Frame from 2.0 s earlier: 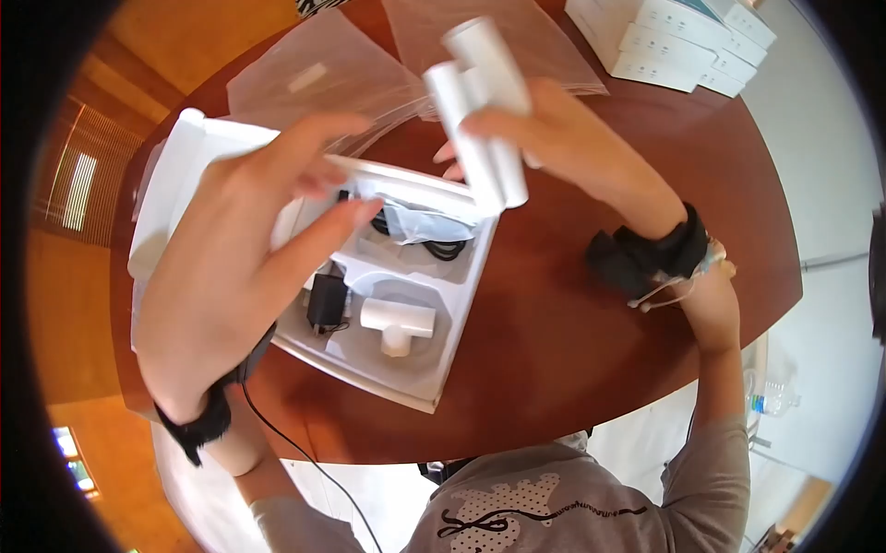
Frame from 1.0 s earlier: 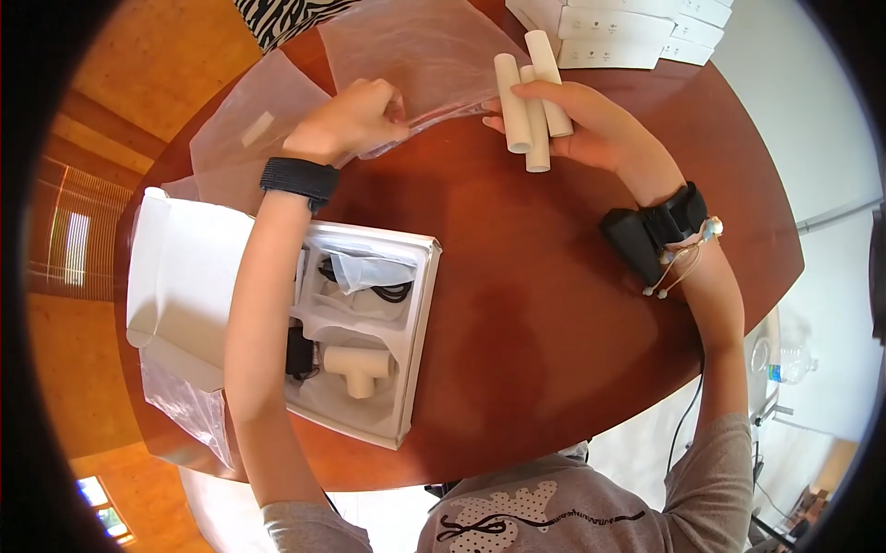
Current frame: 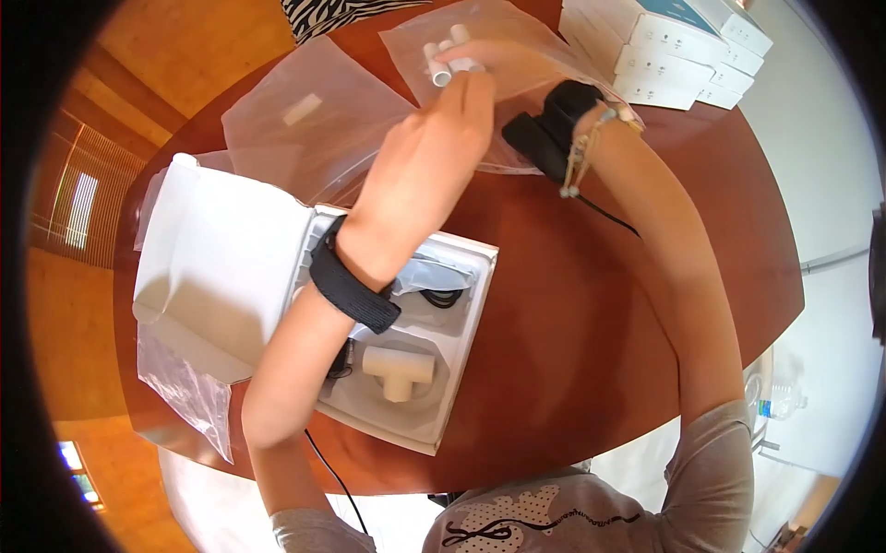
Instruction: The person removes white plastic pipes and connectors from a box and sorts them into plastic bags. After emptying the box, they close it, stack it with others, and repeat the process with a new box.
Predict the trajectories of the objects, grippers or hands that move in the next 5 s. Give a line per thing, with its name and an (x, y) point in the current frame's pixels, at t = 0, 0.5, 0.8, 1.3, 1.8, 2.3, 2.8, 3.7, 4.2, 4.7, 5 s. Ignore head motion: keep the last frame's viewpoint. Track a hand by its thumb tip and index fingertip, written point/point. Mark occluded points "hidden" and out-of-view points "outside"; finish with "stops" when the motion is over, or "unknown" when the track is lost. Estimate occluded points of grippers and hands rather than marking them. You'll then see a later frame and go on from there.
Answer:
bundle of three white pipes: (451, 58) (388, 36) (378, 39) (381, 40) (390, 43) stops
large clear zip bag with red seal: (498, 80) (458, 59) (452, 53) (447, 60) (454, 60) (487, 103) stops
white and teal cardboard box: (395, 329) (395, 329) (395, 329) (395, 329) (395, 329) (395, 329) (395, 329) (395, 329) (395, 329) (376, 329) (382, 340)
plain white T-connector: (397, 371) (397, 371) (397, 371) (397, 371) (397, 371) (397, 371) (397, 371) (386, 384) (386, 312) (428, 355) (428, 355)
left hand: (478, 113)/(472, 104) (441, 124)/(447, 115) (433, 126)/(436, 114) (423, 146)/(437, 125) (438, 119)/(429, 109) (265, 298)/(267, 273) (320, 366)/(311, 351) (344, 328)/(334, 323) (368, 359)/(335, 320) (318, 373)/(291, 377) (294, 365)/(278, 358)
right hand: (447, 77)/(450, 72) (386, 57)/(395, 54) (387, 59)/(399, 52) (394, 49)/(409, 39) (395, 83)/(392, 70) (409, 247)/(405, 230) (386, 378)/(356, 335) (390, 410)/(365, 384) (378, 354)/(344, 323) (392, 306)/(361, 272) (482, 343)/(468, 312)

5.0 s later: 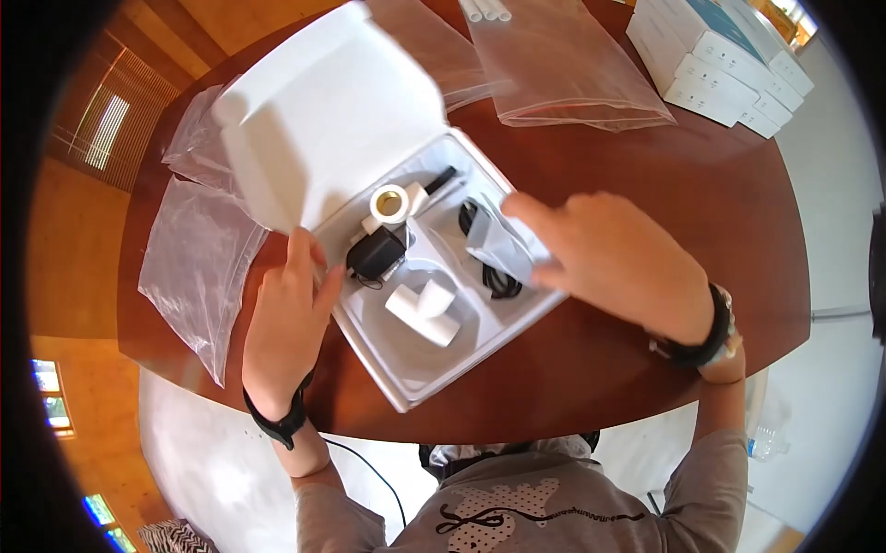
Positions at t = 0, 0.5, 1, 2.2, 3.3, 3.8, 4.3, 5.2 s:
white and teal cardboard box: (432, 265) (529, 251) stops
white T-connector with brass insert: (392, 206) (538, 179) (542, 184) (549, 193) stops
left hand: (334, 270)/(318, 260) (446, 291)/(432, 217) (439, 307)/(456, 268) (413, 411)/(413, 394) (403, 399)/(394, 388) (398, 404)/(390, 390) (418, 404)/(404, 389) (418, 403)/(399, 386)
right hand: (556, 263)/(541, 235) (563, 206)/(549, 174) (533, 210)/(555, 201) (536, 204)/(570, 197) (531, 206)/(559, 179) stops

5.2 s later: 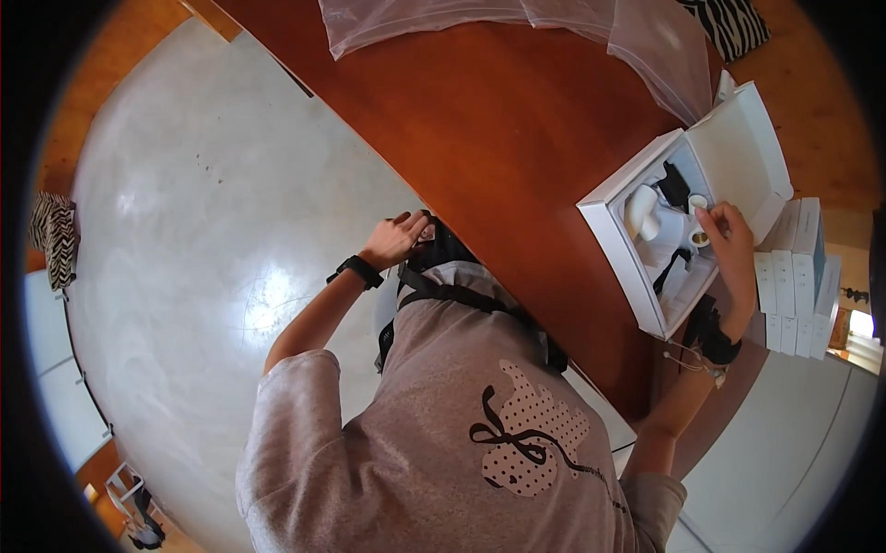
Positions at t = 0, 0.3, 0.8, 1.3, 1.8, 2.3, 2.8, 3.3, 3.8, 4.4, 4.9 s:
plain white T-connector: (642, 213) (642, 213) (642, 213) (642, 213) (642, 213) (642, 213) (642, 213) (657, 237) (690, 183) (521, 48) outside
white T-connector with brass insert: (699, 221) (699, 221) (700, 221) (699, 221) (699, 219) (706, 210) (725, 217) (739, 209) (672, 136) (549, 55) (536, 19)
crinkled clear zip bag: (408, 17) (408, 17) (408, 17) (408, 17) (408, 17) (408, 17) (408, 17) (408, 17) (408, 17) outside outside
left hand: (420, 248)/(424, 221) (421, 248)/(423, 222) (421, 248)/(424, 222) (423, 246)/(425, 223) (384, 201)/(384, 181) (383, 27)/outside (520, 47)/(525, 25) (653, 214)/(670, 220) (676, 159)/(702, 121) outside outside
right hand: (700, 213)/(708, 216) (699, 213)/(708, 217) (700, 213)/(709, 217) (700, 213)/(709, 216) (703, 221)/(708, 219) (711, 228)/(709, 208) (712, 265)/(715, 244) (733, 228)/(732, 202) (663, 157)/(637, 148) (548, 22)/(521, 19) outside

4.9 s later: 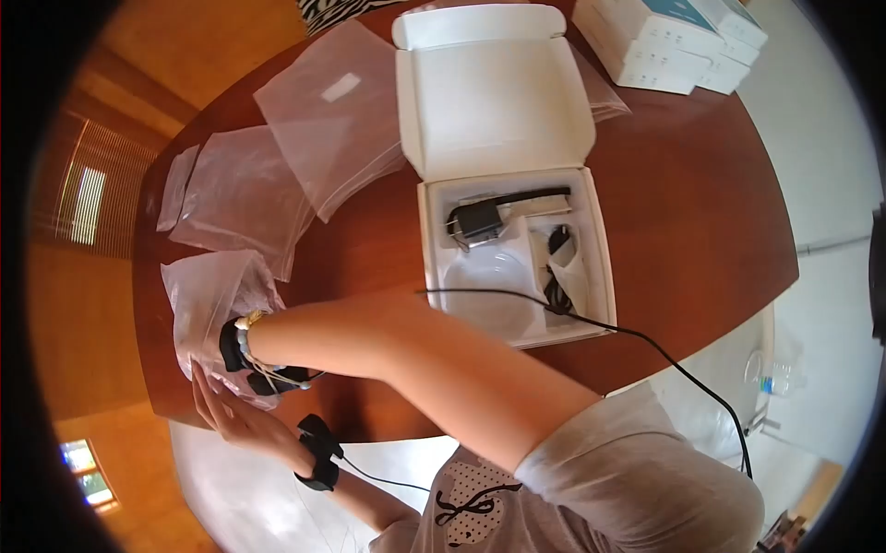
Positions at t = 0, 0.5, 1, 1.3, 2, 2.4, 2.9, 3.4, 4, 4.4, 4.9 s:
white and teal cardboard box: (516, 256) (518, 259) (520, 260) (511, 270) (508, 270) (507, 265) (587, 257) (730, 228) (780, 237) stops
plain white T-connector: (235, 327) (186, 319) stops
white T-connector with brass insert: (272, 322) (236, 322) (208, 322) stops
crinkled clear zip bag: (221, 315) (241, 316) stops
left hand: (219, 383)/(196, 363) (365, 202)/(331, 163) (337, 119)/(396, 98) (451, 275)/(446, 222) (461, 382)/(436, 325) (453, 363)/(438, 318) (527, 360)/(531, 318) (574, 332)/(597, 274) (466, 282)/(475, 224) (473, 283)/(478, 232) (488, 293)/(494, 243)
right hand: (227, 344)/(229, 353) (513, 59)/(503, 32) (649, 91)/(593, 81) (595, 254)/(583, 203) (606, 365)/(611, 309) (596, 353)/(606, 291) (646, 338)/(677, 276) (706, 281)/(717, 232) (718, 110)/(739, 69) (624, 32)/outside (602, 8)/outside

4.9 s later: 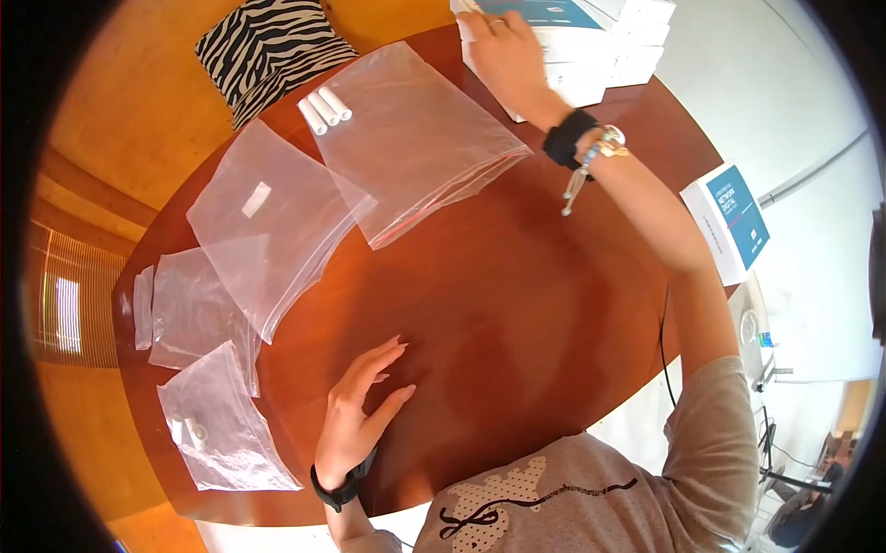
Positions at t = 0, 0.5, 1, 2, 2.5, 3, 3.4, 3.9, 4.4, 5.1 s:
large clear zip bag with red seal: (410, 141) (410, 141) (410, 141) (410, 141) (410, 141) (410, 141) (410, 141) (410, 141) (410, 141) (410, 117)
white and teal cardboard box: (537, 19) (517, 23) (495, 350) (468, 379) (480, 369) (474, 364) (468, 369) (439, 375) (380, 391) (380, 391)
bundle of three white pipes: hidden hidden hidden (507, 360) (507, 360) (502, 344) (480, 350) (451, 358) (416, 295) (397, 116)
left hand: (409, 391)/(401, 347) (408, 392)/(400, 349) (449, 452)/(399, 370) (390, 406)/(342, 355) (320, 350)/(325, 322) (363, 361)/(325, 321) (500, 379)/(507, 316) (469, 401)/(427, 319) (355, 347)/(318, 298) (438, 156)/(441, 118)
right hand: (476, 46)/(464, 17) (509, 58)/(494, 17) (510, 451)/(478, 455) (490, 398)/(473, 432) (559, 276)/(534, 255) (520, 362)/(492, 301) (527, 366)/(488, 309) (462, 390)/(439, 316) (394, 294)/(377, 254) (410, 151)/(399, 139)

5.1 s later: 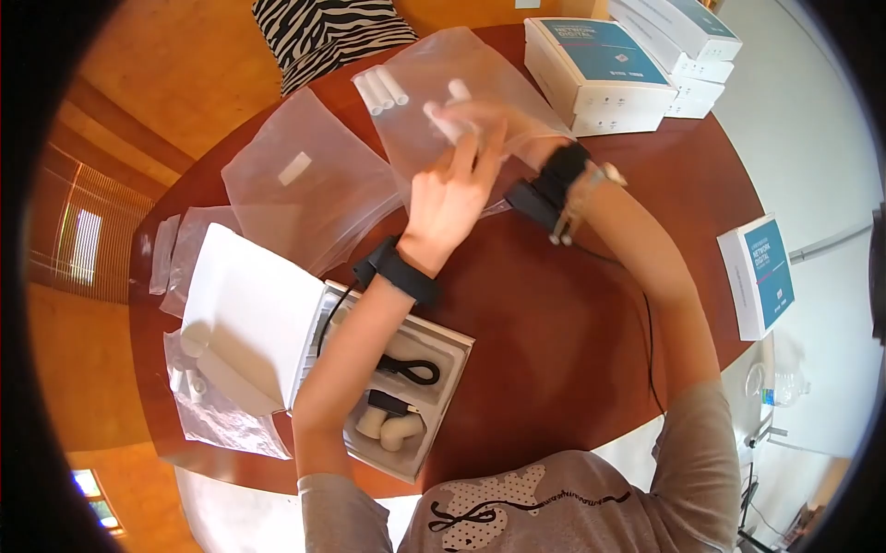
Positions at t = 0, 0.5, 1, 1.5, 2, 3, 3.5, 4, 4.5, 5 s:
large clear zip bag with red seal: (464, 113) (454, 110) (447, 119) (427, 127) (434, 147) stops
crinkled clear zip bag: (215, 412) (215, 412) (215, 412) (215, 412) (215, 412) (215, 412) (215, 412) (215, 412) (207, 404) (198, 405)
white and teal cardboard box: (388, 380) (388, 380) (388, 380) (388, 380) (388, 380) (388, 380) (388, 380) (366, 392) (357, 398) (357, 398)
bundle of three white pipes: (451, 111) (406, 81) stops
white plastic T-connector: (445, 355) (445, 355) (445, 355) (445, 355) (445, 355) (302, 368) (239, 454) (251, 451) (254, 419) hidden
left hand: (488, 161)/(497, 123) (485, 157)/(499, 117) (489, 156)/(496, 115) (410, 218)/(388, 193) (340, 428)/(317, 411) (327, 418)/(286, 404) (239, 449)/(253, 426) (266, 440)/(260, 435) (247, 416)/(230, 412) (193, 439)/(191, 437)
right hand: (460, 148)/(450, 133) (427, 108)/(422, 97) (418, 114)/(413, 104) (439, 173)/(425, 160) (360, 400)/(340, 388) (304, 372)/(290, 354) (281, 381)/(265, 370) (307, 388)/(284, 369) (255, 433)/(242, 419) (227, 411)/(224, 411)

